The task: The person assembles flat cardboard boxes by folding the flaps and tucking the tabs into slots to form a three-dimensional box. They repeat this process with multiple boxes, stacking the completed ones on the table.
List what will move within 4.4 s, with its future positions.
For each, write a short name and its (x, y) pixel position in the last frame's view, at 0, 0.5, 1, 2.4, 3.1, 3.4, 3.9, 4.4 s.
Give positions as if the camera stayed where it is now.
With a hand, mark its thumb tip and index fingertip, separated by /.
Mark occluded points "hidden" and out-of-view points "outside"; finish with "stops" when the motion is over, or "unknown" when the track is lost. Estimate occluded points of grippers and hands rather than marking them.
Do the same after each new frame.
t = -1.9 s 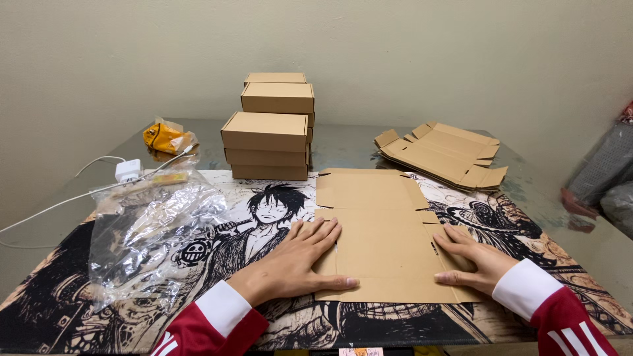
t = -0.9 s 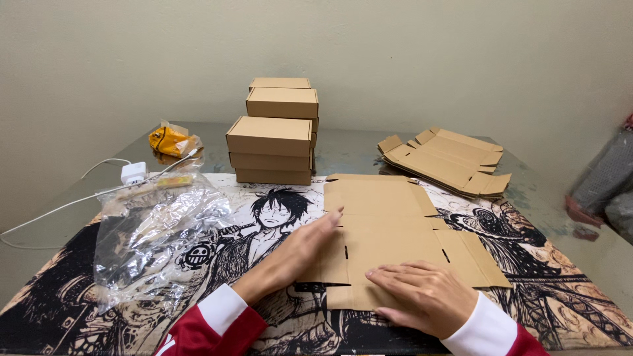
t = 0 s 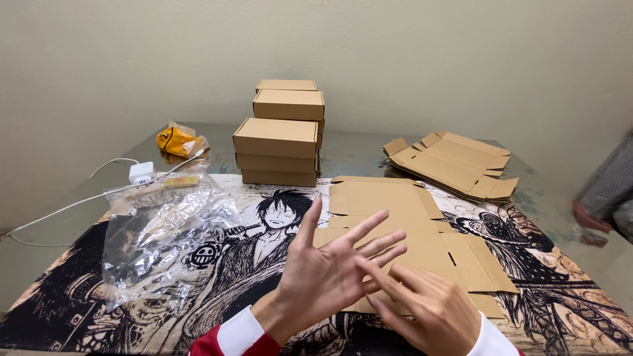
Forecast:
flat brown cardboard box blank: (394, 237) (394, 237) (394, 237) (495, 161) (413, 164) (395, 159) (388, 149) (393, 144)
left hand: (320, 200)/(391, 213) (321, 201)/(393, 216) (344, 236)/(328, 218) (329, 207)/(341, 193) (349, 221)/(334, 215) (358, 240)/(355, 214) (341, 218)/(347, 214) (341, 223)/(338, 221)
right hand: (374, 303)/(363, 261) (362, 321)/(350, 280) (399, 319)/(386, 271) (598, 218)/(590, 200) (463, 225)/(462, 218) (458, 223)/(455, 211) (439, 224)/(444, 225) (443, 226)/(442, 225)

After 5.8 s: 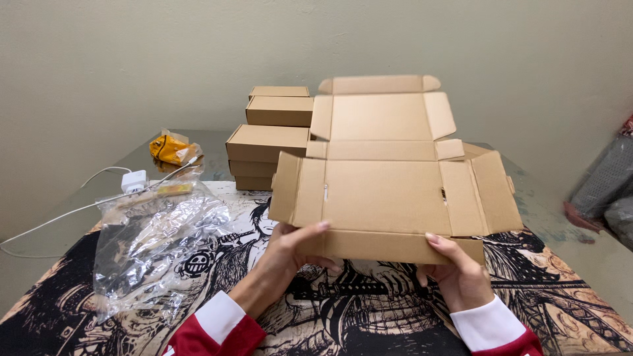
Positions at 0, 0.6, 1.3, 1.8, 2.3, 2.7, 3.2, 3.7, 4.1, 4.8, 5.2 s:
flat brown cardboard box blank: (383, 162) (399, 155) (414, 154) (403, 153) (382, 164) (363, 181) (346, 174) (336, 173) (329, 169) (338, 175) (332, 181)
left hand: (330, 229)/(319, 225) (339, 236)/(329, 214) (337, 233)/(342, 225) (358, 262)/(358, 258) (347, 258)/(354, 251) (346, 241)/(353, 253) (339, 232)/(338, 232) (337, 233)/(339, 229) (333, 231)/(338, 226) (339, 235)/(342, 231) (352, 243)/(344, 228)
right hand: (432, 238)/(426, 246) (420, 238)/(429, 239) (412, 243)/(422, 247) (423, 238)/(431, 225) (432, 230)/(432, 227) (435, 228)/(433, 218) (420, 236)/(418, 224) (407, 243)/(405, 246) (417, 235)/(414, 238) (406, 247)/(403, 244) (406, 248)/(403, 241)

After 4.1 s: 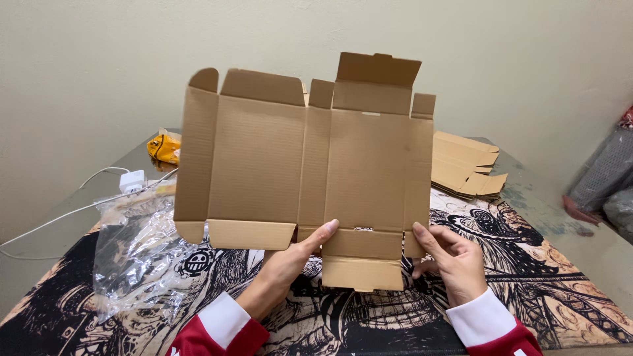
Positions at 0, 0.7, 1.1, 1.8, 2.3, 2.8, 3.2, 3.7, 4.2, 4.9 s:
flat brown cardboard box blank: (327, 166) (336, 172) (331, 179) (331, 178) (314, 167) (354, 146) (390, 159) (402, 146) stops
left hand: (332, 228)/(337, 223) (338, 232)/(341, 228) (351, 240)/(343, 225) (349, 239)/(339, 221) (352, 236)/(341, 221) (333, 234)/(346, 263) (334, 226)/(338, 225) (339, 228)/(337, 218) (334, 225)/(332, 217) (341, 231)/(337, 220)
right hand: (416, 231)/(414, 234) (405, 243)/(402, 240) (405, 244)/(402, 238) (395, 256)/(393, 242) (400, 248)/(394, 249) (438, 221)/(436, 220) (483, 211)/(482, 210) (470, 210)/(489, 228) (444, 219)/(448, 214) (444, 221)/(462, 211)

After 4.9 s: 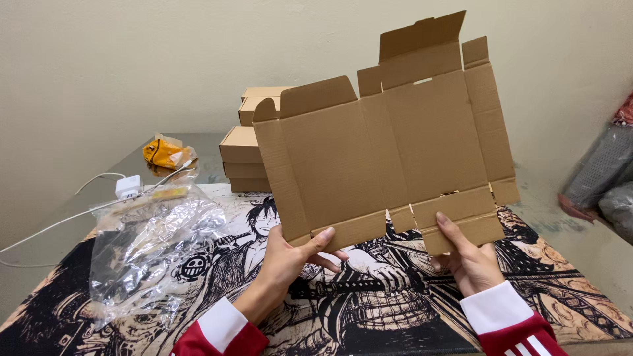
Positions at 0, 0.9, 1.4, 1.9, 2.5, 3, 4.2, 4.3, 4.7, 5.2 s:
flat brown cardboard box blank: (396, 145) (397, 151) (396, 154) (403, 165) (418, 168) (421, 167) (426, 168) (428, 167) (429, 170) (445, 161)
left hand: (336, 231)/(333, 221) (350, 249)/(346, 230) (351, 249)/(347, 234) (356, 256)/(354, 241) (359, 262)/(355, 245) (355, 257)/(352, 244) (355, 257)/(349, 248) (355, 257)/(350, 247) (359, 261)/(351, 250) (358, 261)/(359, 263)
right hand: (438, 220)/(456, 210) (438, 220)/(446, 224) (432, 223)/(437, 231) (422, 220)/(426, 231) (428, 218)/(428, 251) (423, 220)/(428, 262) (412, 230)/(417, 276) (413, 231)/(416, 273) (405, 239)/(402, 257) (422, 230)/(426, 236)

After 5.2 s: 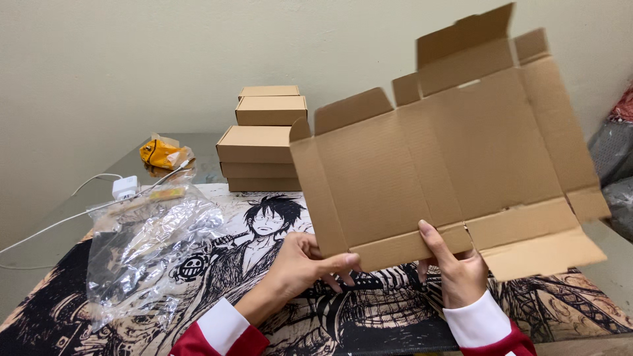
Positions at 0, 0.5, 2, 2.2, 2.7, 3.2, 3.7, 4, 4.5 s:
flat brown cardboard box blank: (442, 158) (433, 161) (409, 148) (397, 143) (395, 133) (399, 129) (381, 120) (388, 121) (375, 121)
left hand: (356, 259)/(358, 261) (346, 241)/(348, 252) (340, 237)/(333, 223) (353, 252)/(350, 239) (336, 228)/(332, 219) (335, 231)/(335, 232) (327, 224)/(307, 241) (333, 228)/(339, 231) (326, 226)/(332, 219)
right hand: (420, 227)/(424, 234) (414, 230)/(416, 238) (408, 237)/(410, 245) (421, 228)/(418, 224) (408, 234)/(406, 231) (435, 219)/(434, 210) (422, 222)/(423, 215) (440, 217)/(439, 212) (423, 222)/(422, 221)

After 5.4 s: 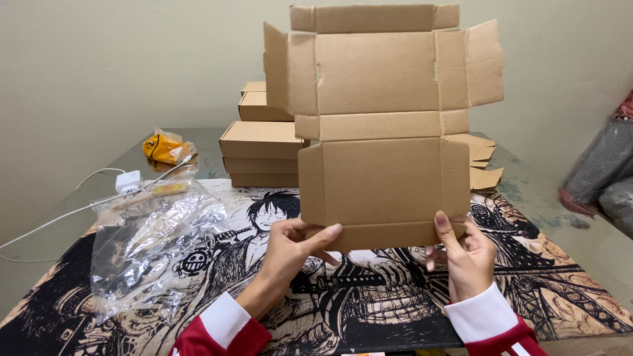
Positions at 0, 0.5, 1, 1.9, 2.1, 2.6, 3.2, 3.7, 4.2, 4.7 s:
flat brown cardboard box blank: (380, 115) (369, 121) (366, 131) (352, 144) (352, 144) (332, 166) (328, 159) (328, 158) (317, 156) (311, 161)
left hand: (338, 231)/(341, 228) (345, 238)/(345, 235) (350, 244)/(351, 239) (354, 251)/(354, 244) (343, 235)/(343, 225) (338, 224)/(347, 232) (339, 222)/(337, 245) (343, 227)/(344, 248) (339, 223)/(346, 251) (338, 224)/(347, 252)
right hand: (437, 216)/(436, 221) (416, 225)/(424, 222) (423, 223)/(433, 216) (399, 243)/(404, 237) (399, 247)/(402, 241) (419, 224)/(415, 221) (411, 229)/(411, 224) (414, 226)/(412, 224) (409, 232)/(403, 232) (412, 227)/(403, 238)

